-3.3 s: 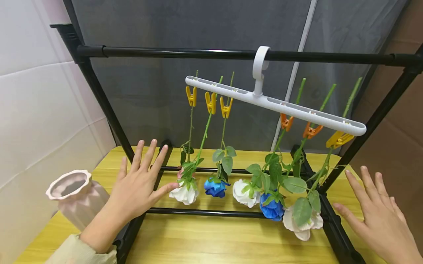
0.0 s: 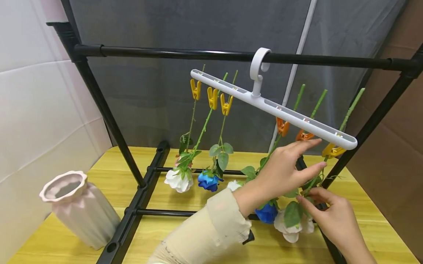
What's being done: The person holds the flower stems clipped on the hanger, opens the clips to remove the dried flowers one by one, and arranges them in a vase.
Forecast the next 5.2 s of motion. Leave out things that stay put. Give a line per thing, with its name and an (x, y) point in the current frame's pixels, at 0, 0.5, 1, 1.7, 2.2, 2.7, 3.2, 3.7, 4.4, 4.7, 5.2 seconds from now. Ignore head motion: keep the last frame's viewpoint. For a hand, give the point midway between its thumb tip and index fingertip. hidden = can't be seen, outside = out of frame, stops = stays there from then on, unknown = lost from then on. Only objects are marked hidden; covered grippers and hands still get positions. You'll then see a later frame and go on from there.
pale pink rose: (298, 208) (298, 207) (299, 204) (300, 198) (300, 194) (308, 189) (326, 194) (320, 198) (296, 208) (288, 212) (261, 206)
left hand: (312, 152) (323, 156) (325, 155) (324, 157) (319, 156) (321, 155) (321, 160) (317, 161) (286, 153) (252, 151) (214, 157)
right hand: (289, 197) (288, 197) (288, 194) (291, 187) (293, 183) (300, 179) (319, 183) (310, 188) (284, 198) (274, 203) (246, 200)

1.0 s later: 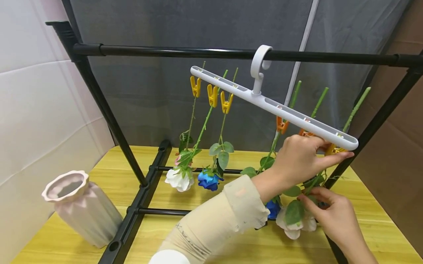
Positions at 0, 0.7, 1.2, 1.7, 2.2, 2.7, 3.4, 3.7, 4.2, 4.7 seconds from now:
pale pink rose: (300, 205) (301, 199) (301, 195) (309, 190) (328, 195) (321, 200) (297, 210) (288, 214) (261, 207) (242, 206)
yellow clip: (334, 150) (337, 150) (334, 149) (332, 150) (334, 155) (334, 155) (343, 158) stops
left hand: (328, 156) (327, 159) (321, 157) (324, 156) (324, 161) (320, 162) (288, 154) (253, 151) (213, 158) (210, 170)
right hand: (289, 195) (292, 187) (294, 183) (302, 179) (321, 184) (312, 189) (285, 200) (275, 204) (246, 201) (226, 202)

